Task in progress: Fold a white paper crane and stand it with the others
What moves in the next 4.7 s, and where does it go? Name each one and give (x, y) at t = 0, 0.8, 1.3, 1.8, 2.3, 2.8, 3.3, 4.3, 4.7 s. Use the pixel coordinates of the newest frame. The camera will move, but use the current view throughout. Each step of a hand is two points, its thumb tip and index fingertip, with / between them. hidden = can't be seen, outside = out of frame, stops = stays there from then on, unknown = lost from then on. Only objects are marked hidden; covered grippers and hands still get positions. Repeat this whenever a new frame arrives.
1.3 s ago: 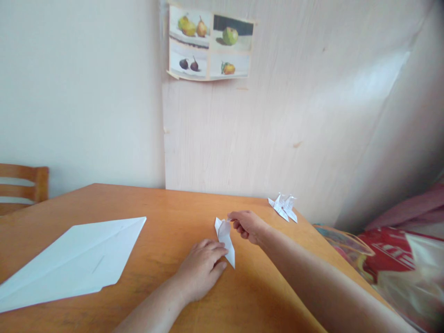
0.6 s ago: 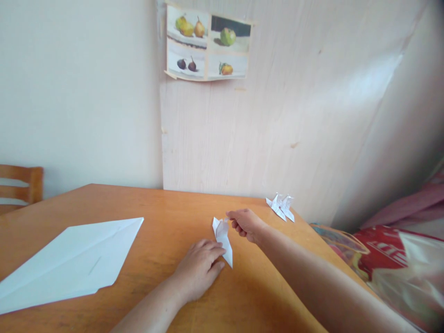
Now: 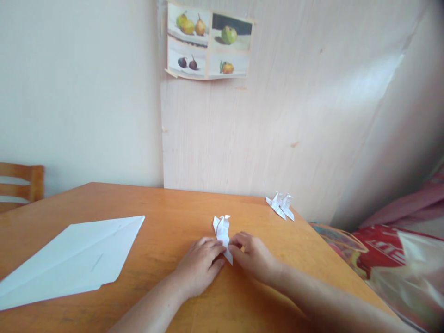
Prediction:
white paper crane: (223, 233) (251, 207) (262, 202) stops
left hand: (223, 260)/(230, 254) (218, 258)/(222, 245) stops
right hand: (233, 248)/(233, 253) (251, 226)/(254, 228) (259, 218)/(262, 218) (262, 216)/(265, 217) (263, 217)/(266, 219) (263, 218)/(267, 220) (264, 218)/(268, 220) (264, 216)/(264, 217) (265, 222)/(265, 224)

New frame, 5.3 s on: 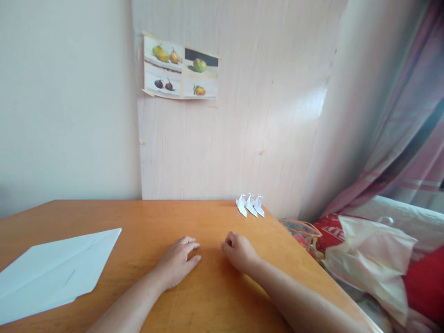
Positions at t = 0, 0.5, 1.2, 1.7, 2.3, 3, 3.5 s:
left hand: (199, 256)/(202, 248) (199, 250)/(200, 247) (188, 241)/(189, 242) (188, 244)/(189, 249) (179, 241)/(179, 249) (178, 241)/(176, 252) (173, 234)/(176, 228)
right hand: (227, 245)/(228, 249) (222, 251)/(223, 254) (222, 258)/(225, 258) (222, 258)/(225, 259) (223, 260)/(228, 263) (222, 262)/(228, 265) (220, 258)/(225, 261)

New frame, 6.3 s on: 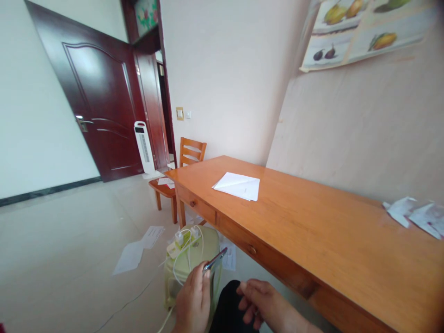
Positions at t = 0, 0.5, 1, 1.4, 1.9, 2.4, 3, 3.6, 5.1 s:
black smartphone: (214, 261) (243, 278) (264, 286) (265, 291) (263, 291) (261, 286) (265, 288) (262, 282) (263, 281)
left hand: (207, 276)/(209, 264) (235, 312)/(252, 305) (235, 283)/(254, 270) (249, 275)/(288, 309) (249, 280)/(282, 313) (251, 278)/(279, 297) (252, 278)/(280, 296) (249, 273)/(278, 284) (249, 273)/(276, 292)
right hand: (240, 283)/(239, 301) (259, 262)/(249, 267) (287, 271)/(275, 276) (294, 280)/(276, 276) (294, 294)/(278, 291) unknown

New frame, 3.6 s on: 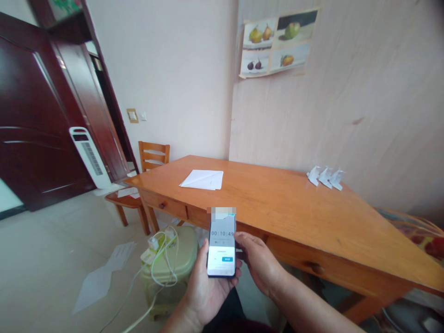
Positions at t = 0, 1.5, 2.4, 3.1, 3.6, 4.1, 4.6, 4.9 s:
black smartphone: (222, 244) (222, 243) (231, 248) (222, 246) (222, 245) (222, 245) (221, 245) (229, 249)
left hand: (212, 242)/(234, 243) (212, 242)/(233, 247) (220, 248)/(238, 254) (213, 244)/(233, 247) (212, 244)/(232, 246) (212, 243)/(233, 246) (212, 243)/(234, 245) (218, 246)/(240, 257)
right hand: (236, 234)/(229, 246) (233, 236)/(232, 224) (236, 223)/(241, 209) (230, 242)/(231, 248) (231, 243)/(229, 248) (232, 244)/(229, 248) (234, 240)/(229, 246) (250, 216)/(237, 225)

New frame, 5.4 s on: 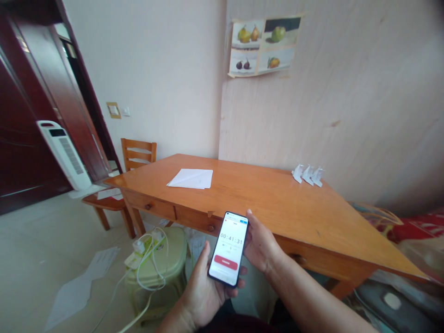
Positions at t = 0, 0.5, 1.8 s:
black smartphone: (229, 248) (231, 237) (184, 274)
left hand: (213, 244)/(237, 254) (237, 266)/(217, 236) (186, 286)/(179, 283)
right hand: (245, 212)/(234, 218) (252, 206)/(240, 209) (283, 209)/(282, 206)

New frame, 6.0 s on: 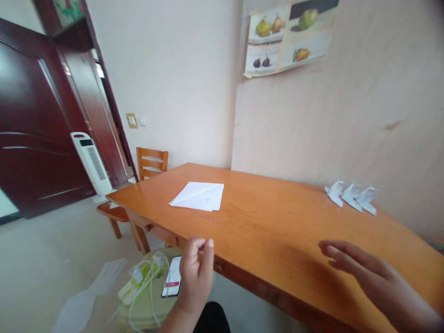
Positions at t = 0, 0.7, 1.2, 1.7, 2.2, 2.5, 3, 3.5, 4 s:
creased white paper square: (199, 195) (199, 195) (199, 195) (204, 191) (203, 192) (204, 192) (232, 188) (272, 215) (270, 216)
left hand: (210, 243)/(209, 251) (213, 179)/(210, 180) (212, 192)/(204, 191) (214, 198)/(207, 196) (212, 196)/(207, 196) (208, 191)/(206, 193) (236, 190)/(236, 189) (292, 221)/(286, 218) (253, 197)/(256, 199)
right hand: (332, 252)/(325, 249) (307, 223)/(313, 232) (307, 224)/(315, 236) (307, 226)/(316, 236) (307, 226)/(314, 236) (307, 226)/(315, 236) (307, 227)/(314, 235) (328, 223)/(330, 230) (318, 224)/(315, 228)

